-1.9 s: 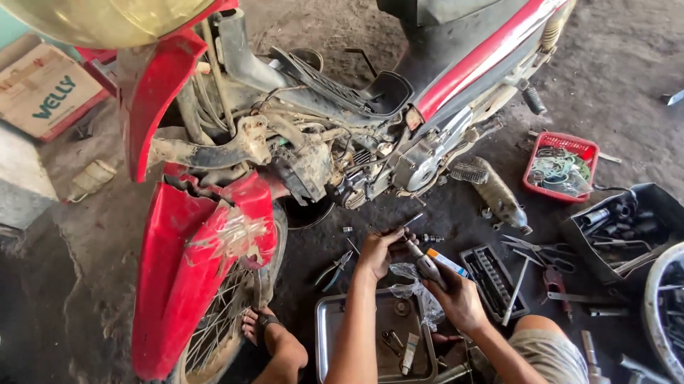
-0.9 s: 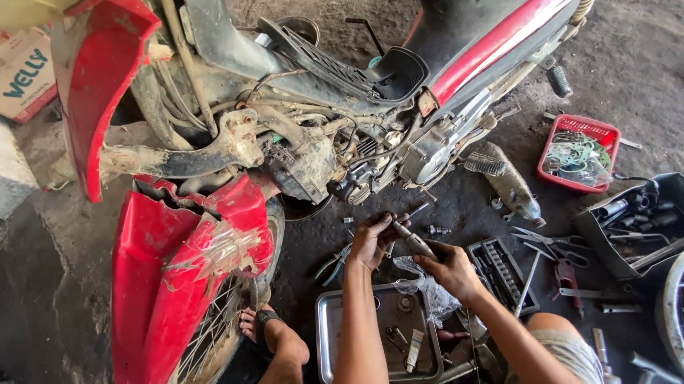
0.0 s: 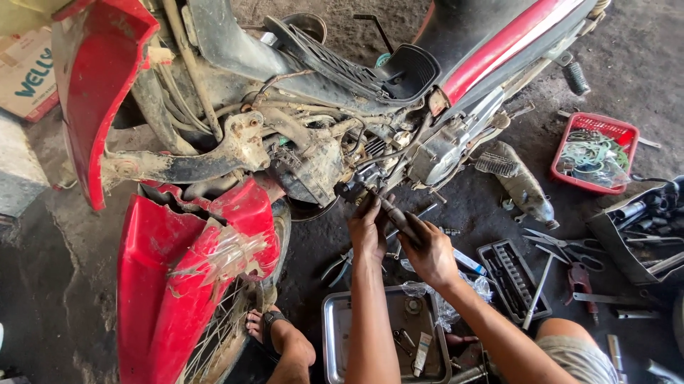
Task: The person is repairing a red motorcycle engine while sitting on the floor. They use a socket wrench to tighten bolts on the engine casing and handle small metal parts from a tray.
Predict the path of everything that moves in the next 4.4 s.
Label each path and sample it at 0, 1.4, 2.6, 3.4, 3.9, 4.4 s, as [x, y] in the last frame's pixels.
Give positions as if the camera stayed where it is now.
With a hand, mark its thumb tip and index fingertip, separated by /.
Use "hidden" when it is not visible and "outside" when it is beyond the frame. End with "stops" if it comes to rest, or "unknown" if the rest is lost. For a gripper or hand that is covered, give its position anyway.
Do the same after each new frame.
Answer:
steel impact driver: [399, 219] [403, 218] [400, 212] [395, 218] [400, 222] [401, 233]
left hand: [380, 199]/[375, 187] [412, 208]/[404, 198] [399, 207]/[389, 190] [401, 200]/[389, 191] [386, 199]/[382, 187] [389, 217]/[377, 204]
right hand: [398, 235]/[404, 217] [425, 229]/[417, 237] [415, 222]/[411, 231] [401, 232]/[406, 230] [411, 217]/[409, 236] [405, 242]/[408, 237]

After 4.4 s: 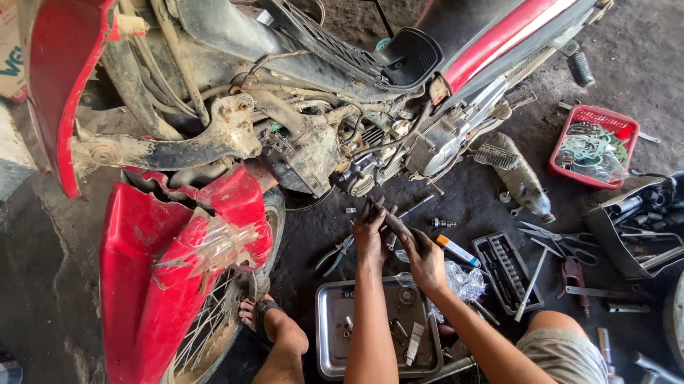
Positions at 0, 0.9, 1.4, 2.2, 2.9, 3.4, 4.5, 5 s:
steel impact driver: [397, 226] [393, 227] [393, 222] [398, 228] [395, 228] [392, 222] [416, 231] [409, 227]
T-shaped steel hammer: [655, 371] [655, 371] [655, 371] [655, 371] [655, 371] [655, 371] [655, 371] [645, 345]
left hand: [385, 210]/[373, 196] [399, 223]/[390, 215] [398, 211]/[392, 201] [388, 213]/[388, 206] [398, 211]/[386, 208] [389, 210]/[383, 206] [430, 231]/[428, 234] [428, 232]/[421, 234]
right hand: [401, 236]/[403, 231] [400, 242]/[407, 236] [411, 233]/[400, 245] [415, 232]/[410, 240] [403, 235]/[408, 233] [389, 235]/[397, 238] [581, 328]/[584, 310] unknown

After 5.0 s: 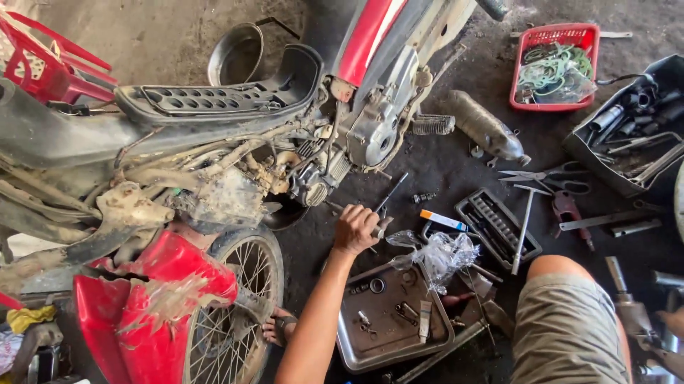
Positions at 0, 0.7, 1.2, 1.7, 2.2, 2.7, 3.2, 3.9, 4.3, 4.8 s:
steel impact driver: [359, 222] [357, 216] [356, 217] [357, 217] [358, 216] [368, 232] [344, 217] stops
T-shaped steel hammer: [633, 268] [546, 227] [422, 264] [406, 249] [455, 263] [421, 238] [397, 225] [393, 223] [420, 244] [397, 258]
left hand: [379, 220]/[373, 225] [381, 207]/[370, 218] [381, 235]/[370, 221] [389, 235]/[371, 223] [386, 234]/[371, 223] [389, 228]/[378, 238] [377, 215]/[369, 214] [369, 213]/[367, 214] [375, 229]/[363, 220] [370, 211]/[363, 223]

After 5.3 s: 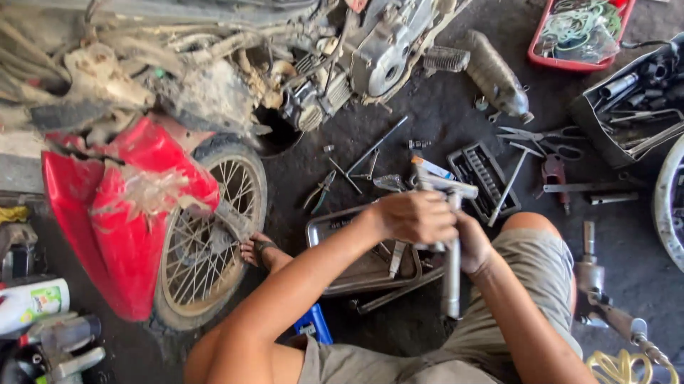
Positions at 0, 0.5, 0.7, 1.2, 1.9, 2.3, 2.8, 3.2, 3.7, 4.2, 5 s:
steel impact driver: [427, 208] [618, 234] [659, 207] hidden hidden hidden hidden hidden hidden hidden hidden
T-shaped steel hammer: [452, 203] [637, 197] [671, 192] [617, 256] [589, 255] stops
small chrome socket: hidden hidden hidden [366, 241] [319, 242] [287, 257] [279, 249] [274, 240] [256, 243] [266, 248] [303, 255]
small dark metal ring part: hidden hidden hidden hidden hidden hidden hidden hidden [378, 238] [324, 248] [316, 258]
left hand: [457, 236]/[445, 233] [371, 202]/[371, 187] [360, 242]/[360, 238] [372, 245]/[370, 243] [326, 251]/[321, 232] [295, 264]/[281, 228] [288, 251]/[267, 215] [286, 242]/[273, 210] [275, 248]/[236, 216] [281, 258]/[258, 216] [309, 267]/[299, 222]
right hand: [447, 207]/[440, 217] [596, 204]/[600, 210] [639, 228]/[654, 214] [616, 273]/[638, 277] [380, 246]/[387, 243] [385, 246]/[388, 244] [353, 252]/[355, 247] [392, 256]/[391, 253] [387, 243]/[374, 236] [323, 246]/[325, 246] [315, 257]/[316, 256]

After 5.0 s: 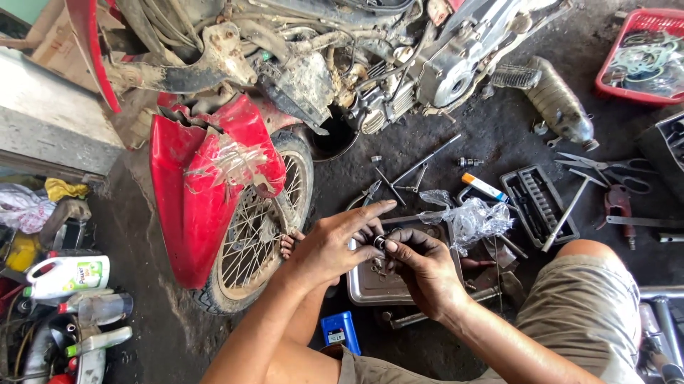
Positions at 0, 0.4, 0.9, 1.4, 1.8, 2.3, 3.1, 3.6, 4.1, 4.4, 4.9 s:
small chrome socket: [379, 242] [396, 242] [411, 246] [416, 248] [417, 245] [414, 252] [424, 235] [440, 217] [474, 153] [487, 69] [478, 65]
small dark metal ring part: [389, 247] [402, 250] [412, 261] [412, 261] [415, 258] [409, 262] [418, 246] hidden hidden hidden hidden
left hand: [381, 255]/[388, 205] [395, 256]/[401, 215] [407, 247]/[412, 229] [410, 249]/[422, 234] [409, 253]/[422, 237] [406, 250]/[415, 241] [415, 236]/[428, 228] [444, 229]/[445, 210] [443, 202]/[456, 151] [432, 222]/[454, 190] [425, 227]/[444, 195]
right hand: [389, 246]/[389, 247] [405, 246]/[405, 241] [419, 248]/[418, 242] [416, 250]/[421, 239] [419, 248]/[422, 236] [418, 252]/[419, 242] [428, 242]/[429, 227] [452, 221]/[444, 212] [473, 157]/[477, 148] [480, 73]/[492, 65] [478, 64]/[484, 57]

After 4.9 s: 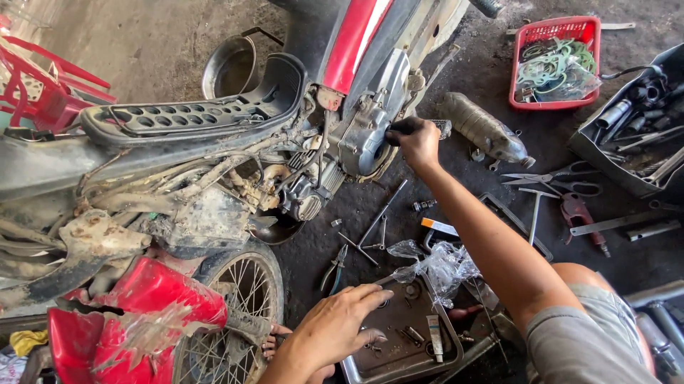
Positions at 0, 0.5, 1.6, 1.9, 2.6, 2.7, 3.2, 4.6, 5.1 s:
left hand: [380, 337]/[391, 291] [368, 352]/[379, 302] [375, 236]/[381, 200] [367, 158]/[371, 133] unknown
right hand: [389, 133]/[392, 125] [392, 136]/[392, 127] [388, 134]/[388, 131] [385, 131]/[386, 130] [396, 129]/[404, 129] [395, 129]/[400, 124] [396, 128]/[396, 134] [427, 343]/[415, 334] [429, 353]/[415, 334]

